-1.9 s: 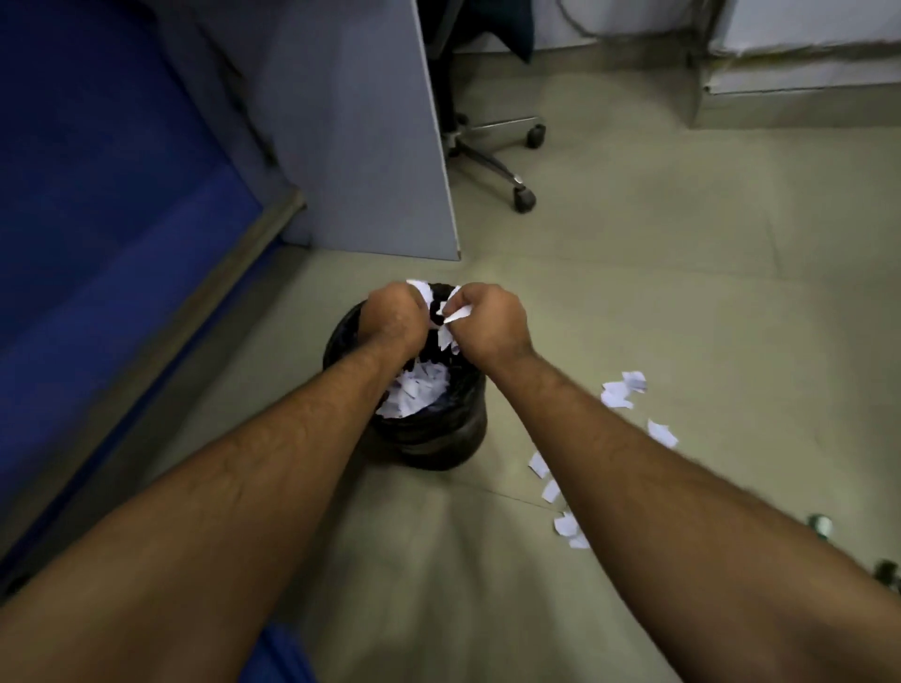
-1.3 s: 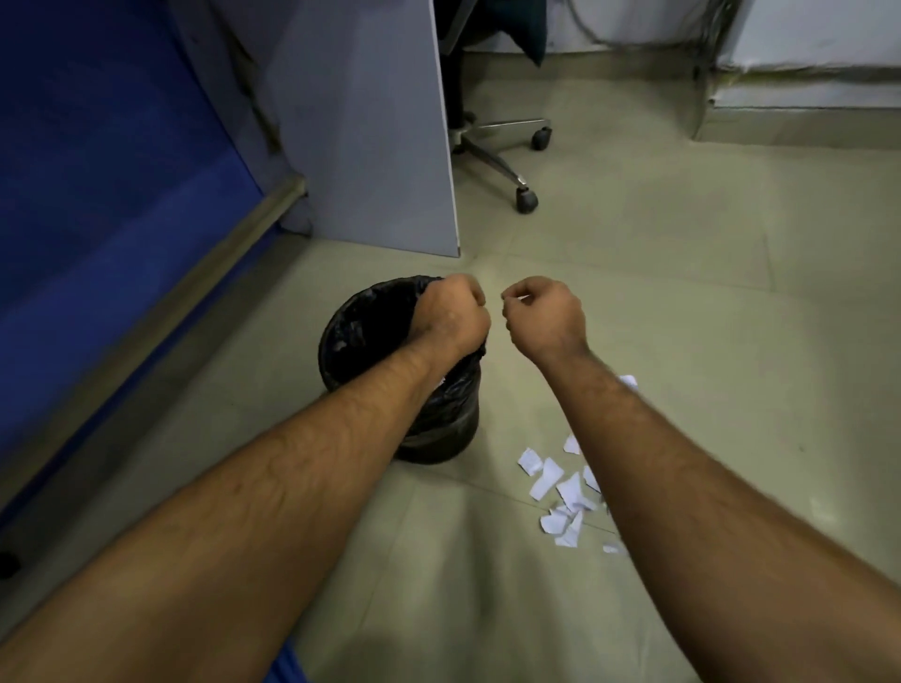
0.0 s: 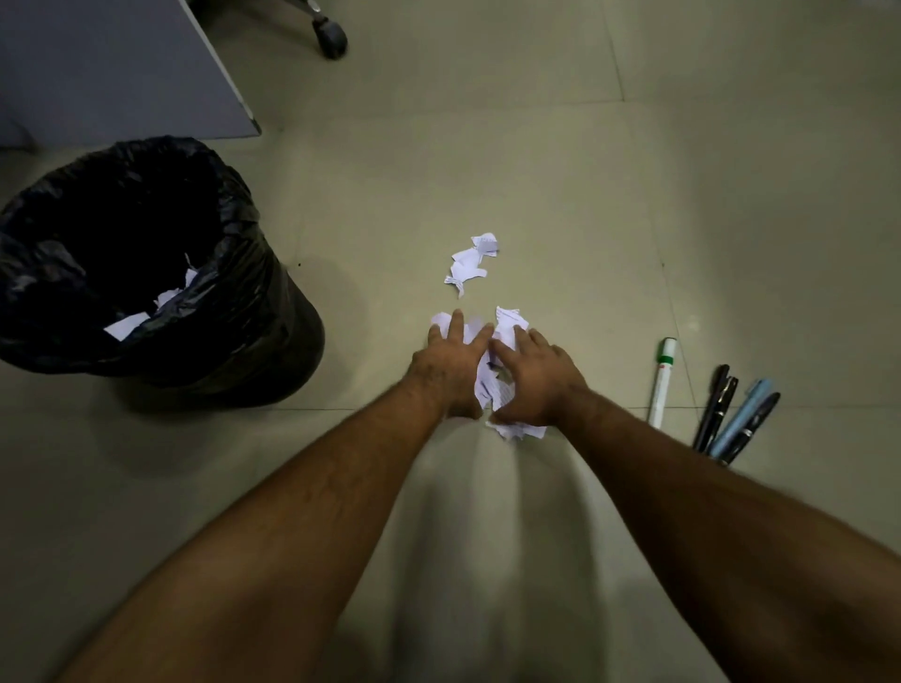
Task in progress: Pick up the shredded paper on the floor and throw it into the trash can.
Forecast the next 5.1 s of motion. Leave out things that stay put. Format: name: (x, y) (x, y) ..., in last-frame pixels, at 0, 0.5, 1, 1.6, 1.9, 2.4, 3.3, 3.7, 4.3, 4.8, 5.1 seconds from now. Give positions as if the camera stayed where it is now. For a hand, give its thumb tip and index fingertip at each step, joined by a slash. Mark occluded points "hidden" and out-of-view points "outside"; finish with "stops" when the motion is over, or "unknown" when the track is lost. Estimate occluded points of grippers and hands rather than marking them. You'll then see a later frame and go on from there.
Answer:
white shredded paper scraps: (490, 369) (477, 390) (413, 236) (231, 236) (471, 410) (471, 410) (482, 393) (484, 403) (406, 240) (214, 203) (464, 257)
left hand: (479, 408)/(482, 333) (454, 386)/(456, 382) (336, 210)/(357, 209) (81, 236)/(76, 211) (100, 190)/(129, 164) (462, 376)/(445, 322) (489, 440)/(489, 375) (471, 411)/(463, 404) (337, 232)/(351, 220) (113, 217)/(121, 202) (122, 213)/(135, 175)
right hand: (490, 421)/(496, 346) (486, 388)/(485, 377) (400, 240)/(404, 230) (123, 226)/(123, 187) (183, 170)/(160, 157) (489, 361)/(500, 326) (503, 439)/(517, 403) (506, 406)/(508, 418) (393, 259)/(398, 257) (122, 194)/(142, 180) (180, 171)/(169, 149)

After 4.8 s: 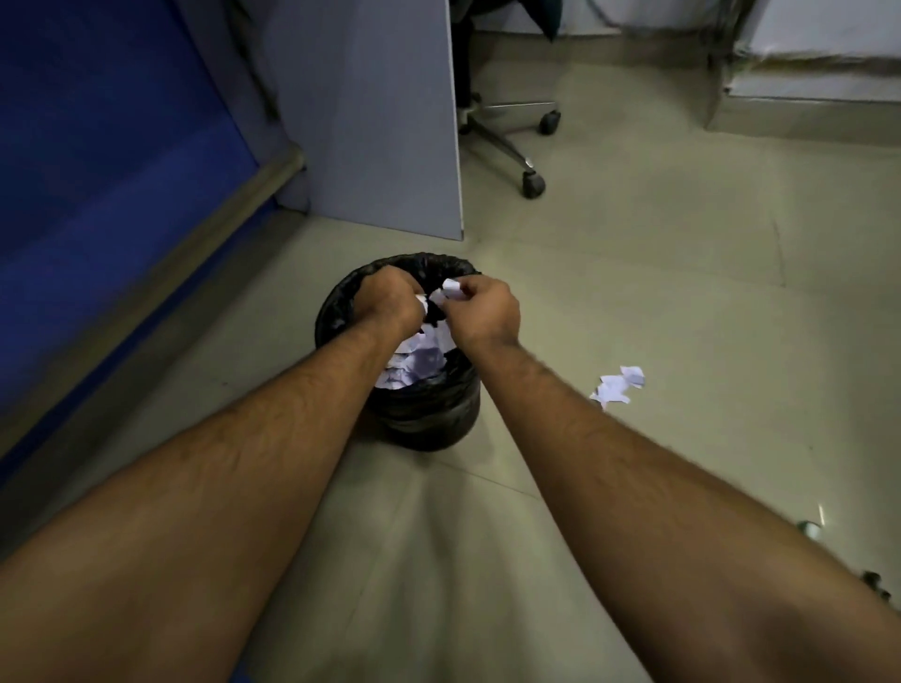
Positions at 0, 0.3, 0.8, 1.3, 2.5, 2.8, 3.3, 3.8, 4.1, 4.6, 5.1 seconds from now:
white shredded paper scraps: (443, 294) (620, 385) (620, 385) (620, 385) (612, 515) (607, 519) (610, 537) (606, 530) (606, 534) (604, 525) (585, 426)
left hand: (418, 303)/(423, 294) (428, 304)/(440, 282) (587, 380)/(591, 365) (565, 416)/(532, 393) (596, 472)/(602, 443) (612, 468)/(607, 446) (615, 582)/(613, 488) (592, 550)/(602, 492) (619, 534)/(602, 518) (579, 522)/(579, 517) (566, 417)/(573, 438)
right hand: (440, 297)/(447, 288) (483, 294)/(476, 277) (619, 392)/(620, 383) (612, 454)/(631, 434) (634, 505)/(643, 469) (629, 502)/(638, 468) (610, 594)/(629, 502) (617, 547)/(619, 525) (624, 538)/(617, 529) (625, 535)/(611, 531) (592, 419)/(595, 439)

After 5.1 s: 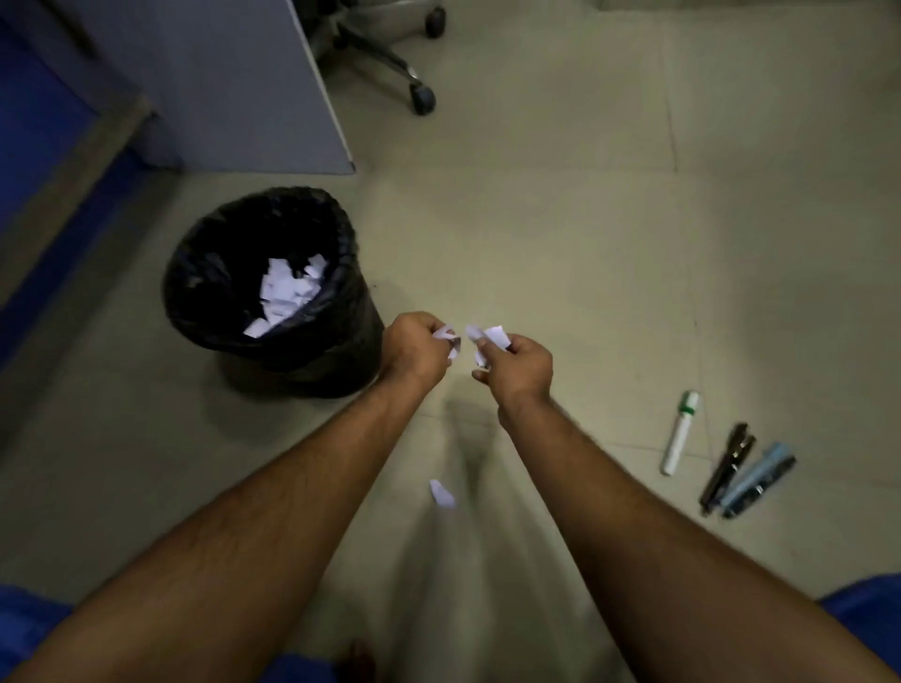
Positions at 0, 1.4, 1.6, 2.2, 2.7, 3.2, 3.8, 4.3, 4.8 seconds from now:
white shredded paper scraps: (476, 342) (287, 295) stops
left hand: (448, 336)/(452, 354) (421, 410)/(436, 373) (431, 435)/(421, 388) (429, 437)/(396, 383) (429, 436)/(395, 381) (429, 437)/(396, 381) (333, 327)/(343, 352) (256, 325)/(257, 315) (170, 311)/(188, 315)
right hand: (469, 333)/(475, 352) (432, 455)/(447, 432) (436, 484)/(449, 454) (432, 436)/(435, 411) (426, 380)/(424, 374) (430, 381)/(428, 380) (321, 287)/(318, 284) (261, 271)/(244, 261) (210, 271)/(211, 255)

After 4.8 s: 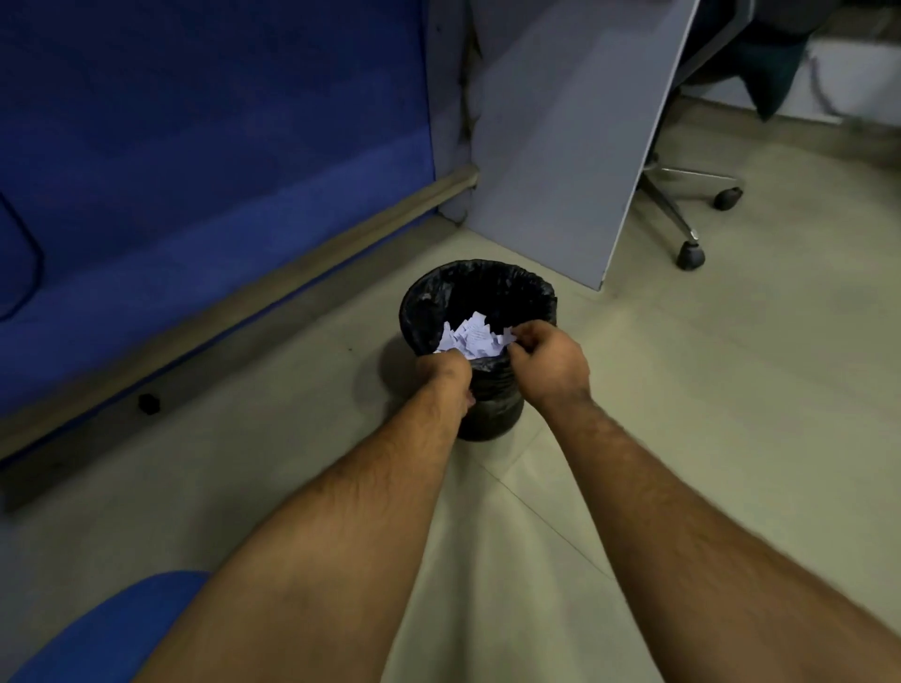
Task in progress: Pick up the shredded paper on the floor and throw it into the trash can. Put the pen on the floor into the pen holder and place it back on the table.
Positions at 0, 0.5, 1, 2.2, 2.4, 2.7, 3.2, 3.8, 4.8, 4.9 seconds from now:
left hand: (451, 350)/(453, 356) (472, 203)/(467, 237) unknown
right hand: (513, 344)/(515, 330) (546, 165)/(536, 178) unknown

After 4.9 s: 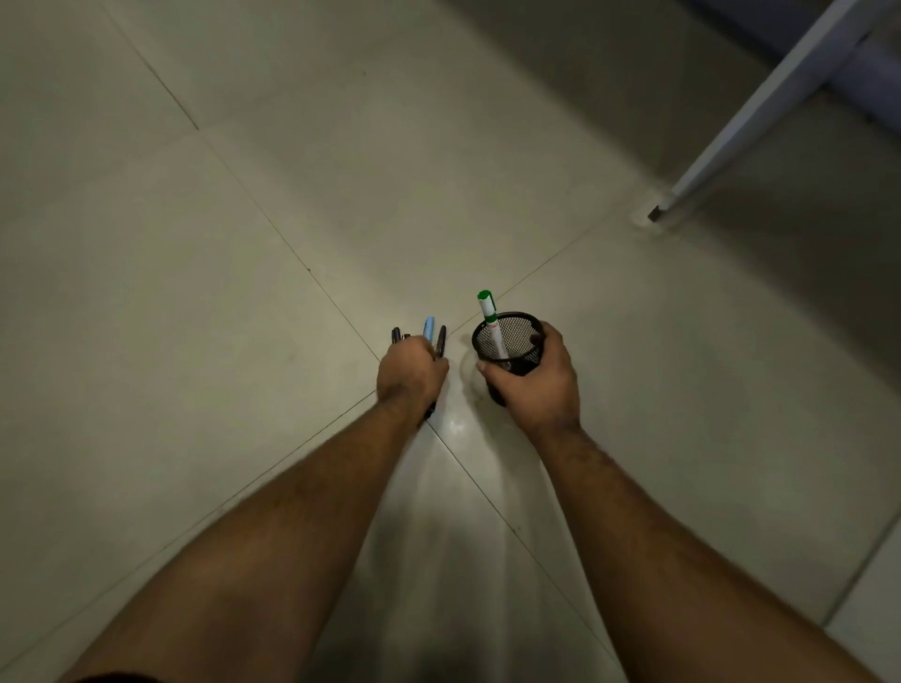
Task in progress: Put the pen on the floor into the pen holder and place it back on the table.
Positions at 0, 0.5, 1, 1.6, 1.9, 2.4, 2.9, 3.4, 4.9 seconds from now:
black mesh pen holder: (507, 352) (505, 351) (498, 347) (494, 345) (492, 343) (489, 337) (463, 350) (446, 350) (474, 347)
white marker with green cap: (493, 324) (492, 330) (485, 341) (485, 314) (486, 319) (473, 308) (459, 321) (440, 318) (467, 318)
thick black pen: (439, 359) (447, 313) (465, 324) (474, 318) (473, 320) (450, 296) (441, 325) (418, 327) (454, 323)
light blue pen: (428, 332) (428, 332) (428, 332) (440, 338) (434, 312) (456, 318) (429, 337) (404, 340) (442, 331)
slim black pen: (397, 339) (397, 339) (397, 339) (397, 339) (397, 339) (397, 339) (397, 339) (388, 384) (446, 344)
black pen with silver band: (404, 397) (404, 397) (404, 397) (404, 397) (404, 397) (404, 397) (404, 397) (404, 397) (391, 338)
left hand: (446, 357)/(434, 361) (451, 324)/(440, 328) (474, 340)/(474, 319) (439, 349)/(426, 348) (438, 301)/(434, 307) (471, 316)/(467, 314) (399, 360)/(383, 371) (406, 375)/(388, 385) (407, 346)/(398, 353)
right hand: (479, 361)/(528, 324) (478, 365)/(530, 325) (466, 364)/(519, 322) (464, 352)/(513, 320) (461, 354)/(516, 323) (451, 346)/(500, 316) (432, 359)/(484, 322) (417, 361)/(468, 320) (442, 357)/(499, 327)

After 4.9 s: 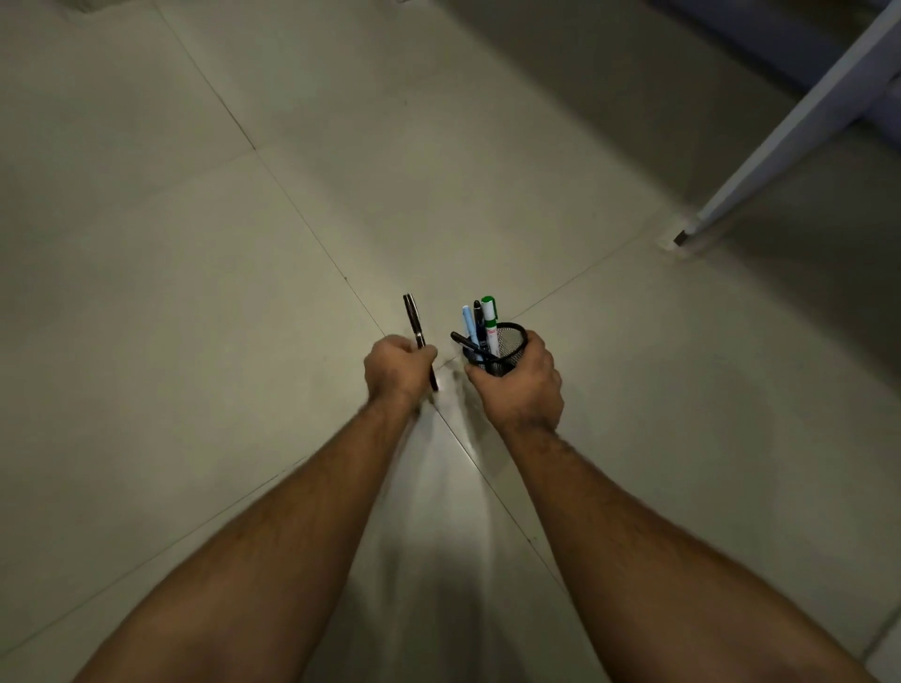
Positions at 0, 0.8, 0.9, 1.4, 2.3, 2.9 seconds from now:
black mesh pen holder: (497, 352) (439, 280) (415, 238) hidden hidden hidden
white marker with green cap: (491, 327) (433, 232) (421, 179) hidden hidden hidden
thick black pen: (480, 324) (415, 248) (399, 189) hidden hidden hidden
light blue pen: (470, 327) (397, 244) (372, 182) hidden hidden hidden
slim black pen: (472, 346) (395, 250) (351, 176) hidden hidden hidden
black pen with silver band: (420, 339) (408, 199) outside hidden hidden hidden
left hand: (433, 351)/(424, 357) (382, 274)/(369, 242) (325, 255)/(317, 220) unknown
right hand: (466, 362)/(522, 337) (397, 300)/(452, 260) (374, 261)/(439, 211) unknown

